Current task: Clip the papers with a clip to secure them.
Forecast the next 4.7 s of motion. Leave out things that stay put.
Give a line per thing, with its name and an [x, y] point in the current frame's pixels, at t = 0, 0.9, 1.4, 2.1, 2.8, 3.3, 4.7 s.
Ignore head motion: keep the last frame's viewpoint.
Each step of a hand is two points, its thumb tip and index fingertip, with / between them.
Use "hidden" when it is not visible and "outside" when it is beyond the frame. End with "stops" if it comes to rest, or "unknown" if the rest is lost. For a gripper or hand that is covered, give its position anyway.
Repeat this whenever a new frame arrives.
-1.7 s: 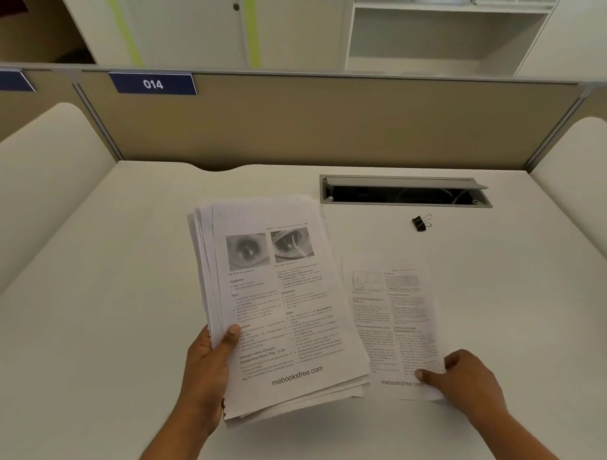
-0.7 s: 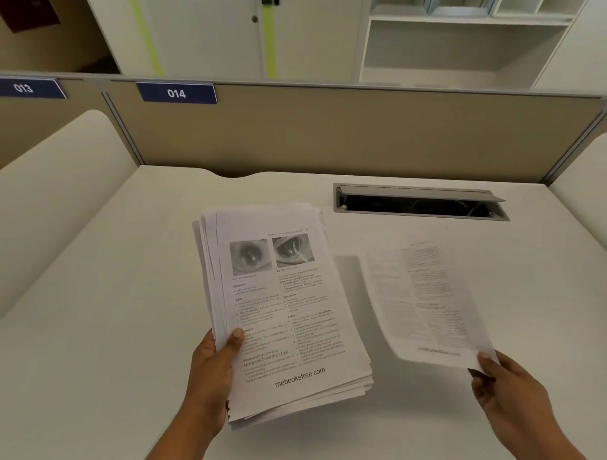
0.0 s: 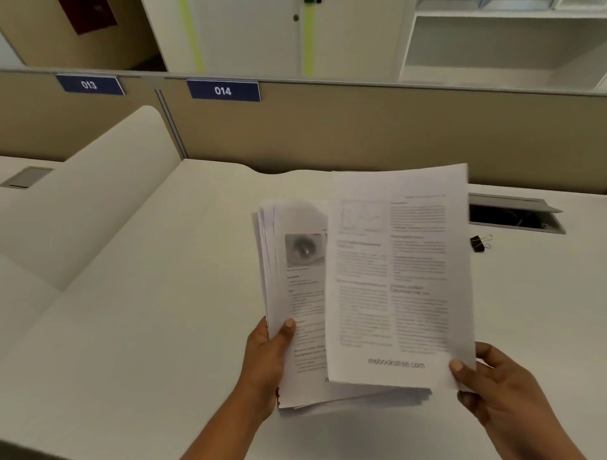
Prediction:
stack of printed papers: [303, 304] [397, 308] [412, 250] [410, 253] [401, 246] [400, 273] [397, 266]
left hand: [294, 318]/[297, 309] [345, 312]/[350, 304] [366, 276]/[364, 258] [351, 201]/[377, 207] [354, 221]/[357, 211] [329, 248]/[329, 233] [349, 255]/[343, 239]
right hand: [447, 364]/[447, 348] [435, 333]/[431, 309] [427, 276]/[438, 269] [435, 261]/[445, 231] [452, 255]/[465, 235] [438, 307]/[434, 293] [454, 261]/[454, 257]

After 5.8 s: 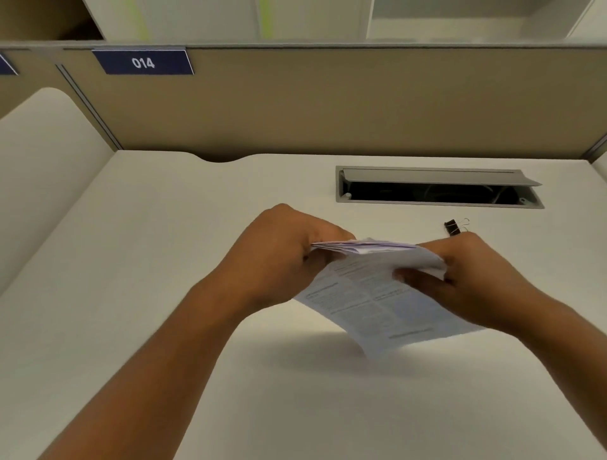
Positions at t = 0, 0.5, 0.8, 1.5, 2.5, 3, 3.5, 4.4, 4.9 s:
stack of printed papers: [379, 296] [377, 268] [373, 267] [359, 305] [333, 320] [333, 319] [334, 319] [332, 324] [331, 324]
black binder clip: [453, 228] [453, 228] [453, 228] [453, 228] [453, 228] [453, 225] [429, 225] [342, 247] [333, 262]
left hand: [340, 242]/[361, 249] [336, 257]/[334, 239] [331, 265]/[334, 241] [309, 243]/[314, 240] [309, 264]/[317, 249] [308, 265]/[316, 250] [308, 263]/[315, 249] stops
right hand: [393, 274]/[384, 267] [414, 271]/[412, 268] [396, 277]/[408, 246] [388, 276]/[382, 266] [411, 260]/[416, 255] [457, 216]/[466, 223] [431, 218]/[438, 221] [340, 261]/[344, 245] [344, 278]/[343, 268]

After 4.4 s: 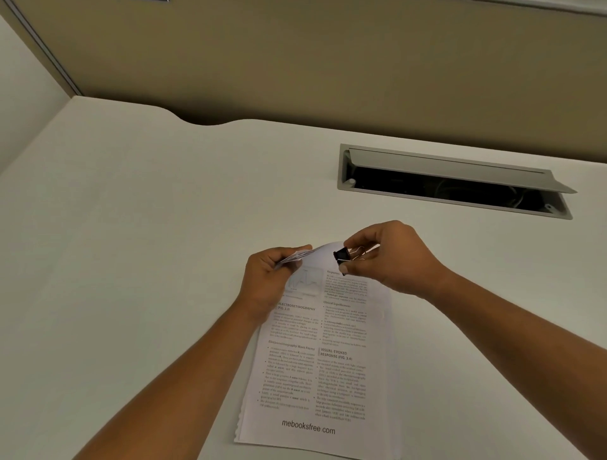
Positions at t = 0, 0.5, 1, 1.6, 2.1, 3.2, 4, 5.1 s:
black binder clip: [343, 257] [329, 271] [328, 274] [330, 265] [312, 268] [302, 275] [303, 276] [317, 251]
left hand: [300, 260]/[307, 247] [300, 261]/[309, 247] [300, 261]/[309, 247] [300, 260]/[307, 247] [299, 262]/[302, 231] [303, 262]/[309, 263] [300, 259]/[306, 258] [293, 262]/[303, 248]
right hand: [338, 271]/[344, 249] [340, 288]/[340, 276] [332, 281]/[335, 267] [326, 268]/[322, 264] [301, 274]/[324, 254] [292, 293]/[309, 258] [312, 288]/[320, 272] [333, 246]/[333, 238]

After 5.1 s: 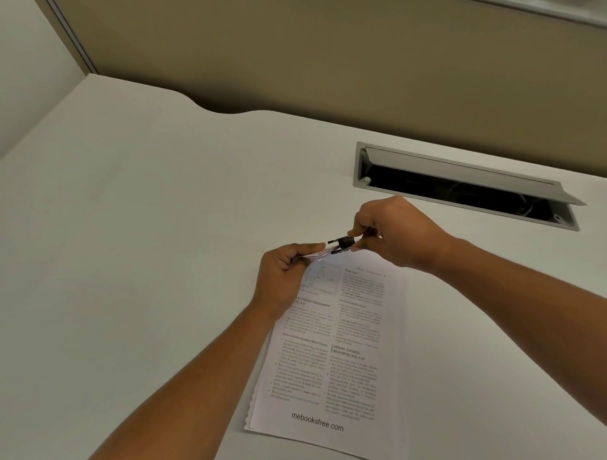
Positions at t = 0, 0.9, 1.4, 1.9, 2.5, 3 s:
stack of printed papers: [332, 337] [331, 336] [332, 336] [348, 331] [303, 232] [294, 201]
black binder clip: [342, 244] [331, 239] [323, 233] [337, 225] [290, 142] [283, 129]
left hand: [308, 254]/[320, 242] [311, 256]/[307, 246] [307, 253]/[303, 242] [300, 326]/[308, 320] [260, 229]/[267, 220] [255, 193]/[246, 183]
right hand: [353, 241]/[352, 233] [355, 242]/[377, 196] [402, 313]/[388, 308] [406, 333]/[392, 322] [350, 258]/[354, 271] [335, 217]/[346, 221]

